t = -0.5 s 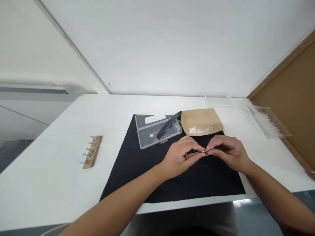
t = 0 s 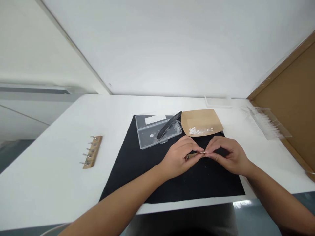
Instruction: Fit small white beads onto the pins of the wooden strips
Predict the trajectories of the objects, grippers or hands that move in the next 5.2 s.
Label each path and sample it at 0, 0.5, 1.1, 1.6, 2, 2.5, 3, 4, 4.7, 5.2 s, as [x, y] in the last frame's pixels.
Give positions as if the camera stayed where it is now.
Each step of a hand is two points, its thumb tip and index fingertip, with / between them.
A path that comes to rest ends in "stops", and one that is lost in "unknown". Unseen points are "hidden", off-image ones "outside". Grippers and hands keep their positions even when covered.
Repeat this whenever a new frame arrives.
left hand: [204, 154]/[205, 152] [203, 155]/[205, 153] [206, 157]/[203, 154] [203, 154]/[201, 150] [201, 152]/[203, 150] [201, 154]/[203, 152] [199, 156]/[199, 156] [201, 160]/[202, 158] [205, 165]/[205, 161] [203, 160]/[203, 157]
right hand: [208, 155]/[207, 155] [206, 157]/[206, 155] [204, 154]/[203, 153] [204, 150]/[202, 149] [204, 156]/[204, 155] [203, 161]/[206, 159] [201, 162]/[204, 162] [204, 163]/[207, 162] [205, 158]/[204, 160] [204, 162]/[206, 159]

